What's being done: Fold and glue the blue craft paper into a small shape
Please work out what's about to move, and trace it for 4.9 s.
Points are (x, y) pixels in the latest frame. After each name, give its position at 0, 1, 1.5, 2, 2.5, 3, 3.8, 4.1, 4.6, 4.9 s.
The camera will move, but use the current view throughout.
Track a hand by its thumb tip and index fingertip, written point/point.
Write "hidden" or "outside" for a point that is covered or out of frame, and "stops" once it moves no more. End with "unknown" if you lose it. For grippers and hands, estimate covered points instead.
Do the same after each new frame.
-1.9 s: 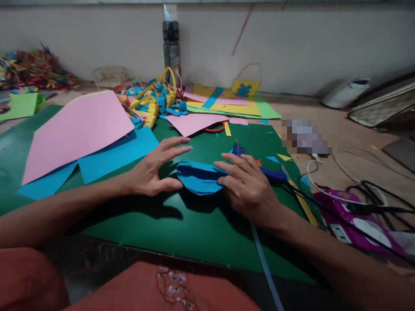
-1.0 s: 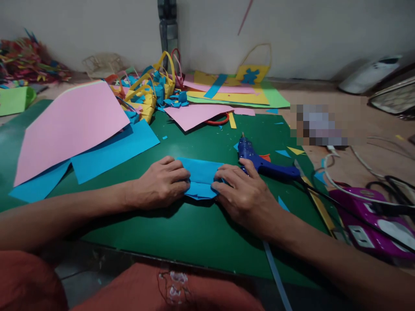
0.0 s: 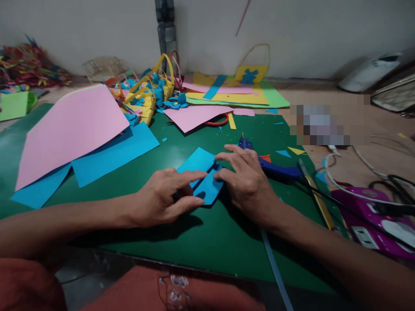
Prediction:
folded blue craft paper: (202, 176) (199, 178) (203, 182) (199, 189) (201, 197) (199, 201) (196, 202) (197, 200) (199, 203) (201, 205)
left hand: (201, 196)/(209, 175) (191, 160)/(182, 160) (190, 175)/(192, 168) (190, 175)/(186, 176) (189, 179)/(182, 180) (188, 181)/(188, 186) (178, 188)/(187, 189) (188, 230)/(194, 207) (186, 222)/(195, 210) (186, 223)/(195, 211)
right hand: (226, 173)/(216, 179) (218, 171)/(225, 139) (222, 177)/(216, 153) (221, 179)/(220, 182) (216, 186)/(213, 174) (222, 185)/(216, 193) (213, 199)/(201, 193) (214, 198)/(200, 194) (221, 204)/(205, 200) (222, 205)/(213, 209)

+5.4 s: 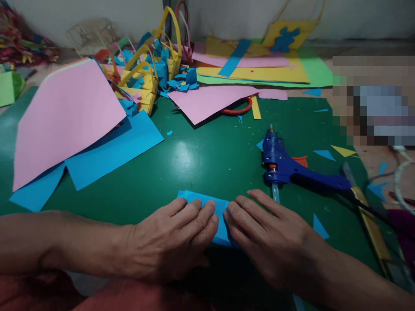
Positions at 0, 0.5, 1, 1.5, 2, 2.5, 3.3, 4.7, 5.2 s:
left hand: (209, 254)/(216, 220) (215, 286)/(220, 217) (218, 281)/(220, 223) (214, 247)/(228, 220) (214, 244)/(226, 216) (216, 244)/(224, 220) (216, 252)/(223, 225) (210, 256)/(213, 232) (212, 261)/(214, 235)
right hand: (242, 227)/(225, 220) (254, 221)/(252, 227) (260, 219)/(247, 218) (255, 214)/(250, 219) (246, 215)/(243, 219) (278, 198)/(270, 212) (249, 213)/(228, 205) (225, 238)/(220, 226) (222, 241)/(215, 226)

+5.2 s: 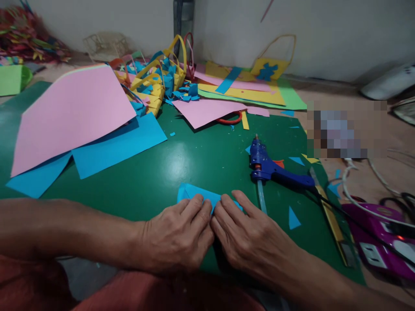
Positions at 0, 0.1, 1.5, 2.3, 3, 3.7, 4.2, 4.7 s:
left hand: (209, 241)/(211, 222) (208, 240)/(210, 223) (202, 229)/(212, 220) (207, 230)/(217, 218) (205, 227)/(219, 217) (202, 226)/(216, 218) (203, 229)/(216, 218) (207, 239)/(217, 219)
right hand: (217, 226)/(211, 216) (217, 227)/(211, 216) (239, 214)/(242, 219) (237, 216)/(239, 221) (236, 224)/(238, 228) (245, 184)/(240, 180) (229, 200)/(221, 172) (208, 187)/(205, 162)

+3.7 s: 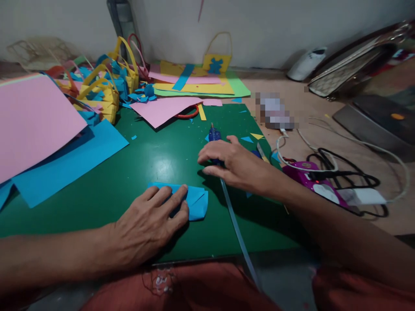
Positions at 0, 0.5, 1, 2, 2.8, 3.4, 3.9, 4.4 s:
left hand: (175, 216)/(187, 205) (175, 218)/(187, 204) (177, 225)/(186, 205) (177, 227)/(186, 207) (176, 224)/(185, 207) (176, 222)/(183, 207) (162, 198)/(157, 199) (162, 218)/(165, 208)
right hand: (204, 167)/(201, 166) (197, 185)/(187, 162) (177, 179)/(171, 156) (168, 181)/(160, 143) (189, 181)/(177, 145) (173, 169)/(163, 156) (206, 199)/(193, 199) (198, 200)/(195, 198)

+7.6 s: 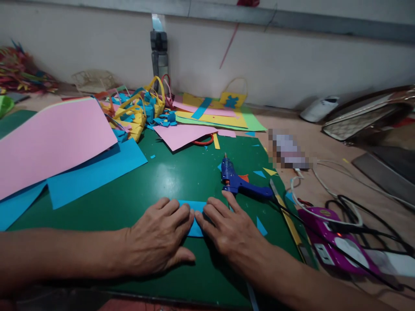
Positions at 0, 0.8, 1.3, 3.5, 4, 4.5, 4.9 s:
folded blue craft paper: (194, 218) (197, 219) (195, 219) (203, 207) (201, 207) (195, 203) (193, 202)
left hand: (198, 263)/(191, 221) (206, 258)/(195, 210) (195, 246)/(184, 210) (207, 230)/(213, 200) (201, 227)/(212, 204) (186, 221)/(194, 191) (186, 206)/(190, 181)
right hand: (205, 227)/(196, 215) (211, 216)/(198, 203) (212, 214)/(209, 210) unknown

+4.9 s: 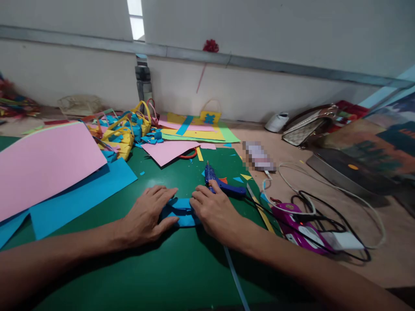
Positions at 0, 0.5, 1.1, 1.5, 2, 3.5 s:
folded blue craft paper: (182, 212) (190, 208) (194, 210) (194, 209) (189, 223) (173, 199)
left hand: (175, 216)/(178, 192) (179, 204)/(180, 184) (186, 216)/(186, 195) (167, 194)/(195, 204) (181, 215)/(197, 210) (166, 184)/(176, 187)
right hand: (196, 207)/(193, 207) (200, 186)/(201, 194) (205, 190)/(204, 202) (210, 185)/(217, 202) (202, 199)/(201, 214) (199, 203)/(191, 195)

